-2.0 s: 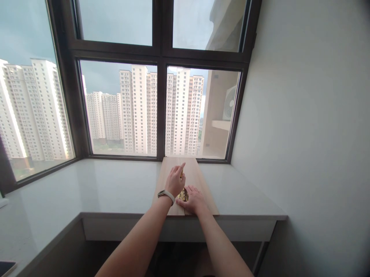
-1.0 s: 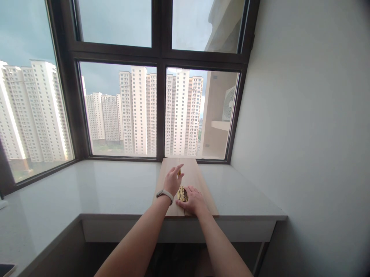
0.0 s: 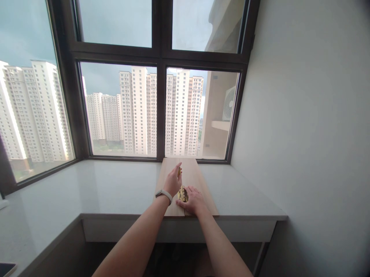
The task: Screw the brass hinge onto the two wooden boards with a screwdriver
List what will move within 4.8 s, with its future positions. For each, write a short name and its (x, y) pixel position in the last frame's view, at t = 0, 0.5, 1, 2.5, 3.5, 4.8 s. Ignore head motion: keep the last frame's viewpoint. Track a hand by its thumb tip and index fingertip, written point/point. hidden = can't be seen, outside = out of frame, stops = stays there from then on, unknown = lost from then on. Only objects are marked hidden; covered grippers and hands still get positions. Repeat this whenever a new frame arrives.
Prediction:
left hand: (181, 174)/(182, 163) (179, 171)/(178, 163) (178, 183)/(180, 182) (179, 177)/(180, 176) (178, 172)/(176, 164) (180, 171)/(183, 164)

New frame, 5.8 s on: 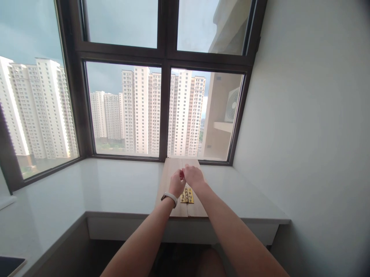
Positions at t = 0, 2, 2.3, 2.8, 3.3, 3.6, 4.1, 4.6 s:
left hand: (188, 177)/(186, 174) (191, 205)/(180, 193) stops
right hand: (184, 168)/(186, 172) (182, 174)/(184, 172) (185, 177)/(182, 174) (182, 178)/(183, 176) stops

